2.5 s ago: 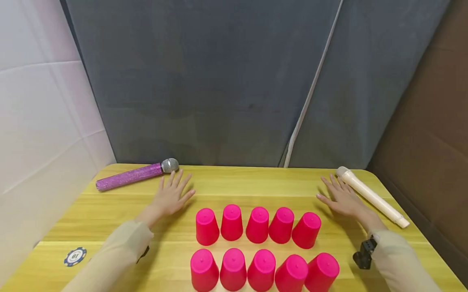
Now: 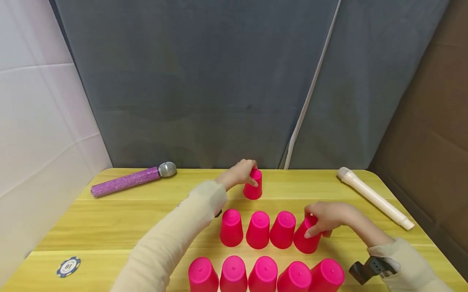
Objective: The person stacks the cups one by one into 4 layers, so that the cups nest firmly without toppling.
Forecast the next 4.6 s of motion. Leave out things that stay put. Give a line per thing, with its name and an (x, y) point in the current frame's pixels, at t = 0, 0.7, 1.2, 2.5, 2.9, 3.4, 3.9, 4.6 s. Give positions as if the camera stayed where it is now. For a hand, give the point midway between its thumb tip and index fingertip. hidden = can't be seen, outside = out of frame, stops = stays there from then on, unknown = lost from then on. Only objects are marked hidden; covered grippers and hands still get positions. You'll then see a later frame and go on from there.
pink plastic cup: (307, 234) (304, 210) (278, 185) stops
pink plastic cup: (231, 227) (231, 227) (231, 227) (231, 227) (232, 227) (230, 185) stops
left hand: (247, 178) (247, 178) (246, 178) (227, 190) (224, 221) (224, 181) stops
right hand: (296, 231) (290, 207) (267, 182) stops

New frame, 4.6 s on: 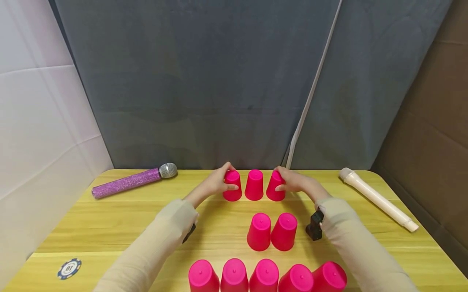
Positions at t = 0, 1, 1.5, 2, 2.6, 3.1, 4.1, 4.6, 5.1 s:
pink plastic cup: (284, 231) (284, 231) (284, 231) (283, 231) (299, 194) (298, 187) stops
pink plastic cup: (203, 277) (203, 277) (203, 277) (203, 277) (203, 277) (203, 277) (203, 277) (203, 277) (225, 198)
left hand: (226, 179) (226, 180) (226, 180) (226, 180) (226, 180) (227, 180) (211, 184) (198, 267) (219, 193)
right hand: (265, 182) (266, 178) (279, 193) (270, 224) (286, 186) (286, 181) (286, 181) unknown

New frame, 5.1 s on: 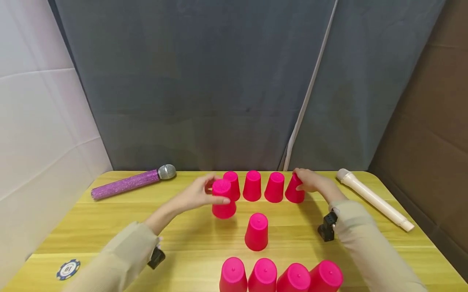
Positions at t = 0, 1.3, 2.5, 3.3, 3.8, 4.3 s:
pink plastic cup: (223, 199) (244, 163) stops
pink plastic cup: (326, 277) (326, 277) (297, 180) (291, 165) stops
left hand: (217, 194) (238, 155) (238, 156) (238, 156) (240, 159) (254, 228)
right hand: (284, 182) (299, 202) (287, 172) (280, 157) stops

